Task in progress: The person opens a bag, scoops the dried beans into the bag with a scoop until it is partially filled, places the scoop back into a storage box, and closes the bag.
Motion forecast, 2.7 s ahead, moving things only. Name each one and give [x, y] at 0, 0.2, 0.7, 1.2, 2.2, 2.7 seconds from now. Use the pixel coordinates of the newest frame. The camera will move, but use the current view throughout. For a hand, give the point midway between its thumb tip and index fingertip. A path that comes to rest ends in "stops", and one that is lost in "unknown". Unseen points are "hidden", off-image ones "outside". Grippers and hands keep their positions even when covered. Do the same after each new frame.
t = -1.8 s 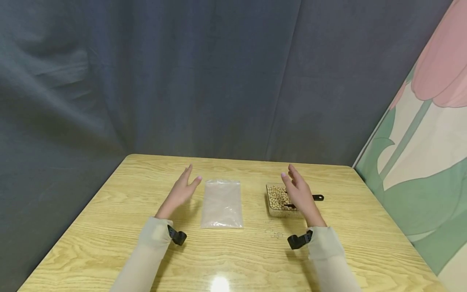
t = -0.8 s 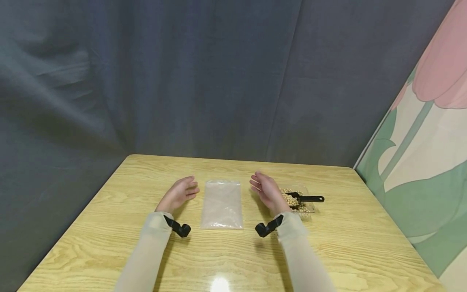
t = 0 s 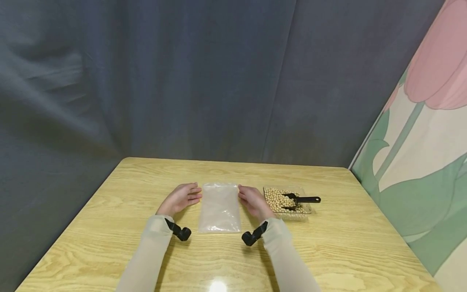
clear plastic zip bag: [220, 208] [219, 209] [218, 209] [218, 211] [212, 208] [209, 206]
left hand: [202, 185] [203, 186] [206, 191] [207, 191] [207, 180] [209, 175]

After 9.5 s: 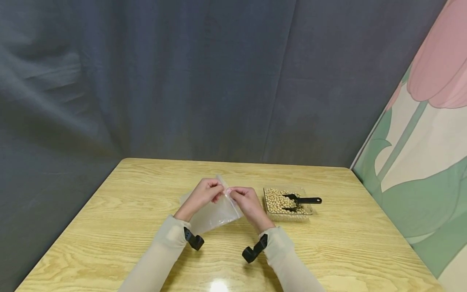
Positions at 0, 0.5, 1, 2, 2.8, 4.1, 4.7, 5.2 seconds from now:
right hand: [232, 192] [233, 192] [232, 191] [233, 190] [236, 188] [240, 187] [240, 189] [237, 190]

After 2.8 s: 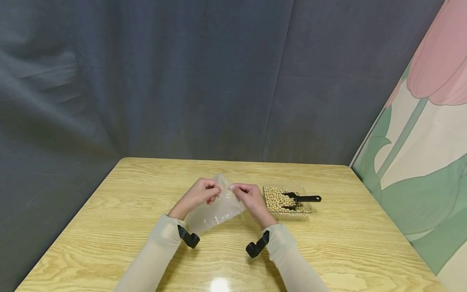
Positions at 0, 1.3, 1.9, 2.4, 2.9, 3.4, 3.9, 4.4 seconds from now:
clear plastic zip bag: [214, 208] [215, 209] [215, 208] [215, 209] [213, 211] [213, 213] [212, 215] [211, 217]
left hand: [223, 194] [220, 196] [224, 183] [226, 192] stops

